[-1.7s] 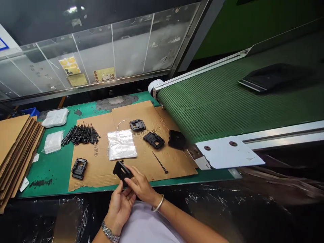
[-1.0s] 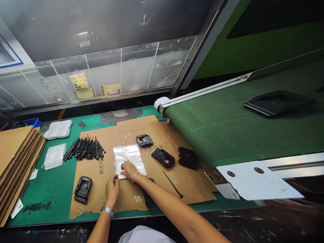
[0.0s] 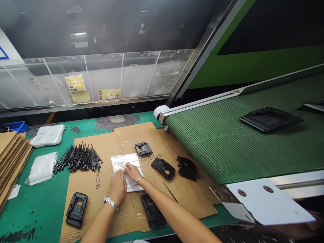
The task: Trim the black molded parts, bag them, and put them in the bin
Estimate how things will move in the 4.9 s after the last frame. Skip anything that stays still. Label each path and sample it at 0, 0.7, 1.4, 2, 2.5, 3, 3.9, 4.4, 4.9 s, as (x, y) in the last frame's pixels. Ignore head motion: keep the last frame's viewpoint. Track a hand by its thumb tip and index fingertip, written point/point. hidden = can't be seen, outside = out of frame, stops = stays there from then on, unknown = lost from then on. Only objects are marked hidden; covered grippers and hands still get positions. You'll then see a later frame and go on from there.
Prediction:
black molded plastic part: (153, 211) (153, 211) (153, 211) (153, 211) (153, 211) (153, 211) (170, 217) outside (141, 234)
clear plastic bag: (127, 170) (155, 203) outside outside outside (145, 232) (122, 218) (122, 215) (129, 215)
left hand: (124, 180)/(127, 173) (123, 182)/(120, 170) (140, 233)/outside outside/(141, 237) outside (131, 227)/(126, 224) (112, 225)/(115, 220) (117, 218)/(117, 218) (123, 224)/(125, 214)
right hand: (125, 167)/(126, 170) (141, 174)/(143, 179) outside outside outside (156, 230)/(155, 230) (163, 219)/(162, 230) outside (145, 231)/(144, 231)

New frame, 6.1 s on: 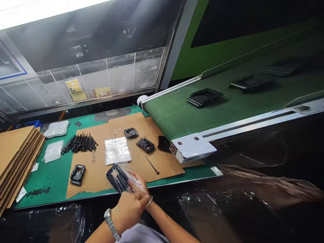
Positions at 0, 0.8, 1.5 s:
black molded plastic part: (119, 179) (108, 218) (57, 242)
clear plastic bag: (125, 181) (116, 213) (70, 240)
left hand: (145, 205)/(151, 205) (102, 208)/(103, 209) (68, 228)/(68, 234)
right hand: (127, 180)/(127, 173) (132, 207)/(132, 213) outside

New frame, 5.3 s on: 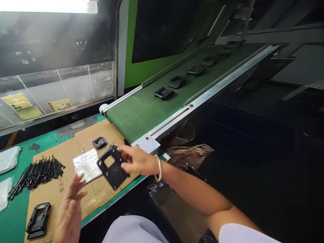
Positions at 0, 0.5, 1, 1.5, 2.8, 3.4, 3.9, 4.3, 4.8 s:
black molded plastic part: (113, 168) (89, 200) (90, 191) (88, 197) (93, 202) (96, 205) (100, 220) (91, 220) (94, 217)
thin black trimming stick: hidden (119, 165) (102, 177) (95, 207) (99, 225) (102, 187) (96, 193) (97, 230) (93, 193)
left hand: (78, 194)/(84, 177) (89, 198)/(87, 194) (88, 190)/(88, 187) (87, 196)/(84, 193) (94, 195)/(94, 185) (95, 196)/(93, 186) (94, 208)/(98, 196) (84, 207)/(86, 195) (89, 205)/(91, 193)
right hand: (123, 163)/(115, 152) (121, 168)/(121, 167) (105, 177)/(106, 188) (96, 203)/(102, 213) (106, 207)/(113, 212) (104, 185)/(110, 194) (103, 190)/(110, 198) (108, 211)/(118, 216) (98, 188)/(105, 201)

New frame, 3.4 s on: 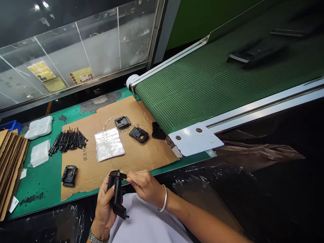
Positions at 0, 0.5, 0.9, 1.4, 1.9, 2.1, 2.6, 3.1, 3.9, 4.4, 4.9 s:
black molded plastic part: (117, 194) (121, 214) (111, 208) (115, 206) (110, 203) (114, 196) (107, 178) (110, 186) (110, 201) (106, 188) (105, 179)
thin black trimming stick: (125, 179) (118, 188) (118, 231) (115, 187) (120, 194) (128, 192) (120, 187) (112, 195) (116, 168) (141, 155) (143, 152)
left hand: (116, 185)/(114, 172) (115, 200)/(119, 185) (104, 194)/(107, 180) (110, 193)/(112, 179) (108, 189)/(110, 176) (114, 185)/(110, 166) (105, 174)/(105, 170) (109, 178)/(108, 180) (108, 185)/(111, 175) (111, 187)/(109, 190) (112, 178)/(112, 175)
right hand: (127, 179)/(133, 188) (128, 190)/(134, 197) (132, 217)/(144, 223) (122, 187)/(128, 199) (127, 202)/(128, 205) (120, 205)/(124, 199) (120, 193)/(119, 193) (118, 192)/(125, 196) (123, 170)/(127, 178) (146, 157)/(145, 157) (109, 206)/(105, 185)

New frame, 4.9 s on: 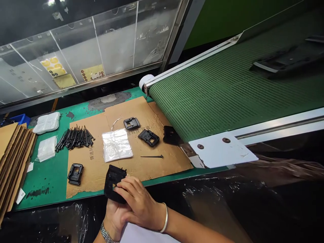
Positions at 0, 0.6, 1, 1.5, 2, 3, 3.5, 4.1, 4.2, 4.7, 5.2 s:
black molded plastic part: (115, 184) (133, 169) (133, 169) (133, 169) (133, 169) (133, 169) (133, 169) (133, 169) (133, 169) (132, 170) (158, 170)
clear plastic bag: hidden hidden (115, 143) (112, 154) (125, 149) (154, 193) (164, 186) (137, 179) (132, 177) (114, 174) (118, 173)
left hand: (122, 184)/(122, 180) (114, 174)/(112, 171) (106, 158)/(100, 152) (103, 142)/(104, 145) (113, 144)/(115, 145) (129, 176)/(128, 171) (156, 198)/(153, 200) (129, 177)/(125, 180) (126, 176)/(122, 174) (106, 171)/(109, 167) (111, 169)/(112, 168)
right hand: (122, 216)/(117, 191) (122, 157)/(121, 156) (112, 150)/(112, 153) (118, 141)/(120, 145) (138, 142)/(140, 150) (152, 192)/(156, 196) (149, 194)/(154, 200) (146, 170)/(149, 172) (137, 174)/(139, 177) (135, 171)/(139, 174) (155, 181)/(156, 187)

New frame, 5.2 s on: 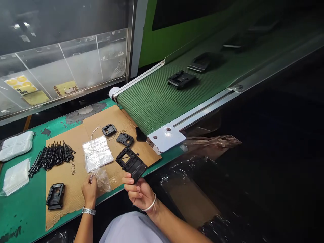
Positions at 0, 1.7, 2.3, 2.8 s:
black molded plastic part: (131, 164) (111, 172) (111, 180) (116, 182)
clear plastic bag: (101, 180) (114, 174) (119, 185) (125, 182)
left hand: (93, 177)/(95, 176) (130, 191)/(133, 184) (112, 174)/(113, 172) (114, 174)/(116, 174)
right hand: (129, 173)/(130, 178) (121, 172)/(119, 167) (127, 172)/(128, 176) (145, 174)/(136, 171)

